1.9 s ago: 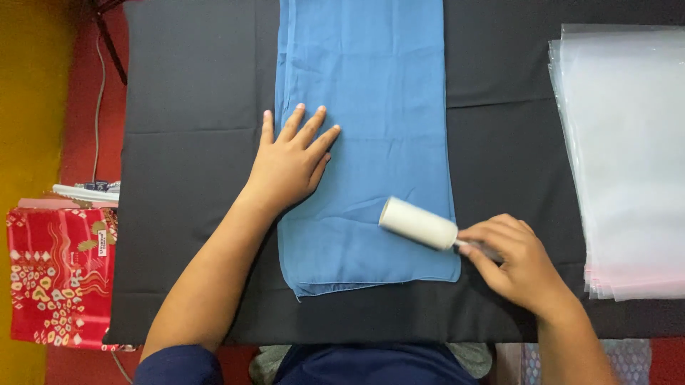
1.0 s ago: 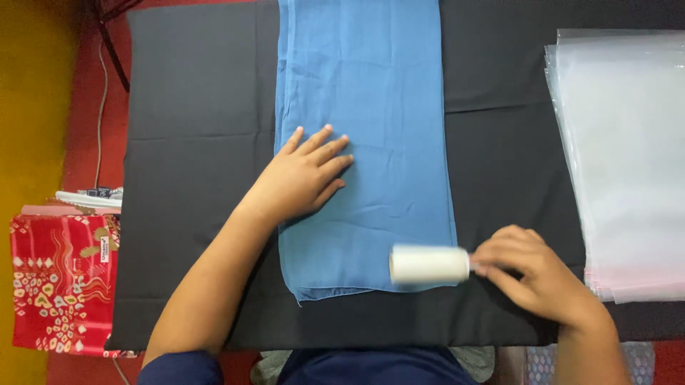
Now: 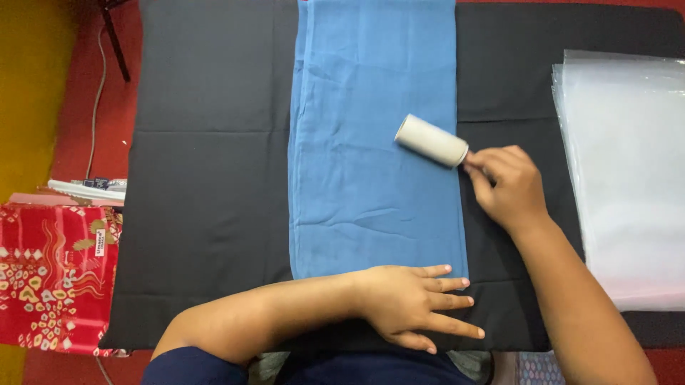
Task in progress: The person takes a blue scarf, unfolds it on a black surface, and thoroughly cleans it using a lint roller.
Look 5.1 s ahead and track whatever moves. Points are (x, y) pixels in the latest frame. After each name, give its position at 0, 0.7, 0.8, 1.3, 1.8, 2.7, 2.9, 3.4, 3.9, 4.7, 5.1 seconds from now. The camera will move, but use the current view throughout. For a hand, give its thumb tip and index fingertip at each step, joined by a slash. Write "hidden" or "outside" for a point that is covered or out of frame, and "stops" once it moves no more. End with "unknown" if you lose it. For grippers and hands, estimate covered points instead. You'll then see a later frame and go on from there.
white lint roller: (442, 147) (439, 189) (447, 157) (403, 235) (413, 136) (433, 225) (443, 163) (445, 184) (413, 213) (378, 223) (356, 220)
left hand: (434, 351)/(477, 334) (429, 352)/(469, 311) (427, 355)/(470, 309) (429, 346)/(469, 303) (429, 353)/(464, 314) (421, 357)/(464, 312) (419, 360)/(463, 315) (435, 342)/(466, 293) stops
right hand: (469, 164)/(468, 161) (468, 203)/(467, 200) (477, 177)/(474, 174) (439, 238)/(431, 235) (440, 153)/(439, 149) (463, 234)/(464, 233) (471, 181)/(470, 175) (478, 204)/(474, 192) (451, 219)/(440, 208) (416, 230)/(409, 220) (396, 226)/(387, 222)

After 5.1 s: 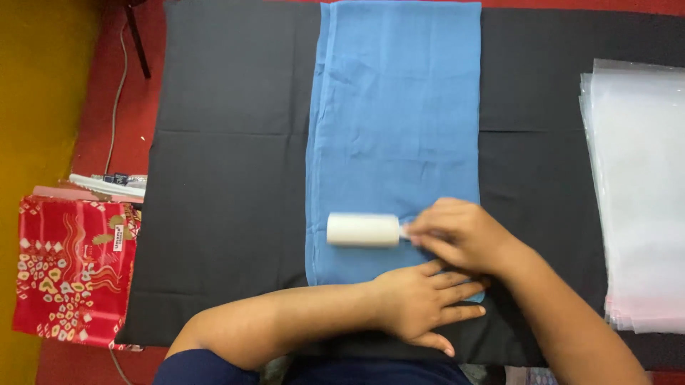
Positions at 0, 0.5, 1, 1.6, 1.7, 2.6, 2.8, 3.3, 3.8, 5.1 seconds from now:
white lint roller: (375, 230) (365, 172) (369, 185) (462, 140) (484, 118) (460, 191) (467, 230) (446, 250) (426, 318) (371, 241)
left hand: (452, 353)/(483, 308) (452, 356)/(482, 310) (453, 356)/(480, 316) (450, 357)/(480, 317) (451, 358)/(481, 318) (448, 367)/(479, 341) (463, 346)/(486, 340) (367, 150)/(375, 136) (347, 143)/(349, 117) (328, 130)/(320, 106)
right hand: (415, 238)/(406, 233) (397, 194)/(394, 185) (405, 205)/(398, 194) (489, 173)/(487, 169) (507, 156)/(504, 140) (491, 215)/(492, 204) (500, 247)/(499, 239) (483, 269)/(478, 254) (461, 314)/(453, 307) (406, 259)/(398, 247)

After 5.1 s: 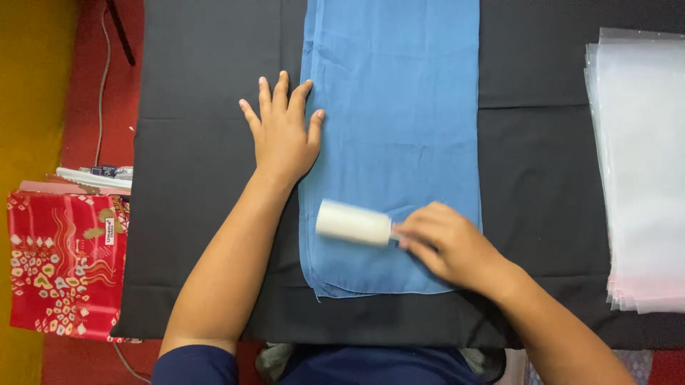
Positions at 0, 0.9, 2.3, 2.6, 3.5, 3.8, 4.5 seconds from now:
white lint roller: (365, 226) (347, 221) (398, 225) (390, 289) (409, 285) (421, 295) (427, 301)
left hand: (317, 110)/(308, 85) (314, 111)/(304, 87) (383, 174)/(399, 149) (381, 172)/(399, 149) (383, 178)/(399, 152) (397, 194)/(413, 162) (396, 201)/(415, 170)
right hand: (401, 244)/(393, 231) (387, 233)/(380, 231) (429, 235)/(427, 227) (421, 289)/(419, 285) (442, 288)/(438, 284) (459, 296)/(454, 293) (461, 300)/(454, 300)

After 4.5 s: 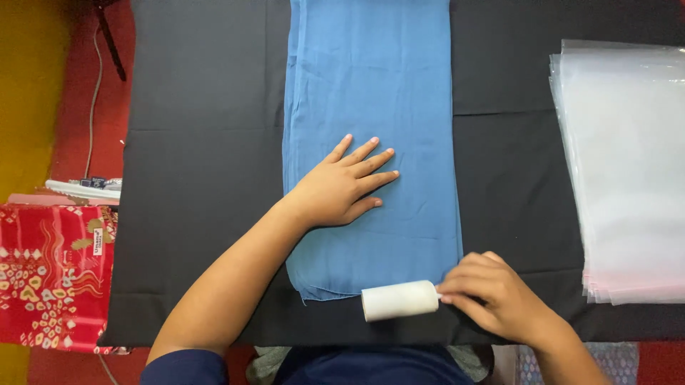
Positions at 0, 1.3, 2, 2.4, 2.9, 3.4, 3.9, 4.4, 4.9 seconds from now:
white lint roller: (411, 298) (464, 232) (511, 238) (448, 223) (480, 109) (414, 238) (414, 129) (393, 186) (383, 131)
left hand: (380, 202)/(396, 173) (381, 209)/(398, 176) (385, 216)/(412, 213) (429, 341)/(463, 295) (433, 341)/(465, 297) (434, 332)/(463, 294) (436, 334)/(470, 310) (419, 299)/(453, 292) (423, 339)/(462, 292)
right hand: (443, 296)/(437, 297) (496, 249)/(496, 241) (549, 257)/(548, 254) (478, 231)/(478, 226) (504, 129)/(505, 124) (444, 239)/(441, 232) (441, 140)/(443, 136) (427, 195)/(426, 185) (408, 143)/(413, 141)

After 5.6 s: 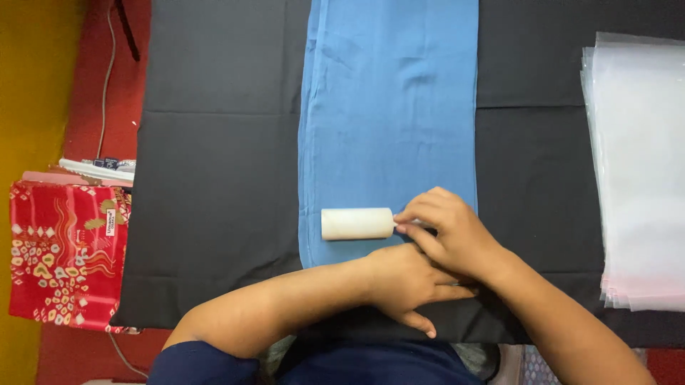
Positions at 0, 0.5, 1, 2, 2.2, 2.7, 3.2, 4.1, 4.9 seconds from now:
white lint roller: (368, 224) (370, 109) (345, 175) (352, 56) (357, 130) (366, 129) (407, 45) (402, 174) (378, 189)
left hand: (433, 337)/(475, 291) (433, 340)/(476, 292) (434, 339)/(477, 292) (431, 340)/(473, 296) (431, 340)/(473, 298) (427, 350)/(475, 297) (445, 329)/(466, 296) (363, 176)/(352, 139) (348, 169)/(335, 132)
right hand: (399, 226)/(395, 223) (396, 122)/(398, 117) (380, 184)/(377, 178) (378, 76)/(379, 75) (390, 148)/(391, 142) (395, 140)/(396, 139) (428, 74)/(432, 71) (403, 222)/(394, 210) (385, 237)/(374, 224)

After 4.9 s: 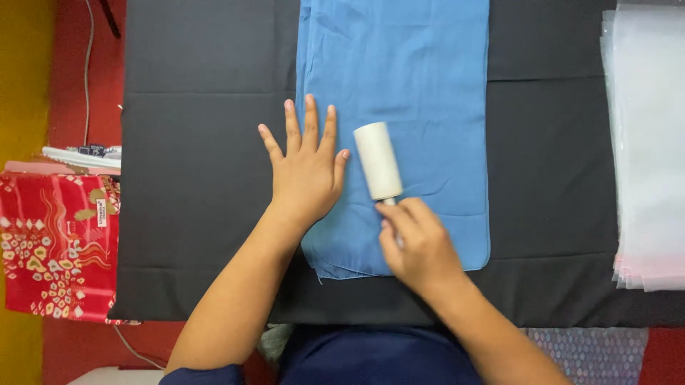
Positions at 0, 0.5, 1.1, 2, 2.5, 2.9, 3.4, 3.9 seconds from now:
white lint roller: (380, 172) (484, 165) (426, 190) (469, 210) (395, 220) (306, 247) (310, 204) (342, 146)
left hand: (348, 152)/(333, 111) (357, 157)/(348, 105) (362, 201)/(350, 158) (377, 227)/(359, 181) (327, 209)/(312, 164) (236, 204)/(245, 160) (233, 208)/(237, 162) (236, 211)/(235, 162)
right hand: (389, 222)/(377, 209) (467, 219)/(461, 202) (427, 240)/(418, 221) (466, 258)/(455, 240) (398, 269)/(390, 250) (330, 293)/(317, 280) (315, 254)/(310, 239) (343, 204)/(338, 185)

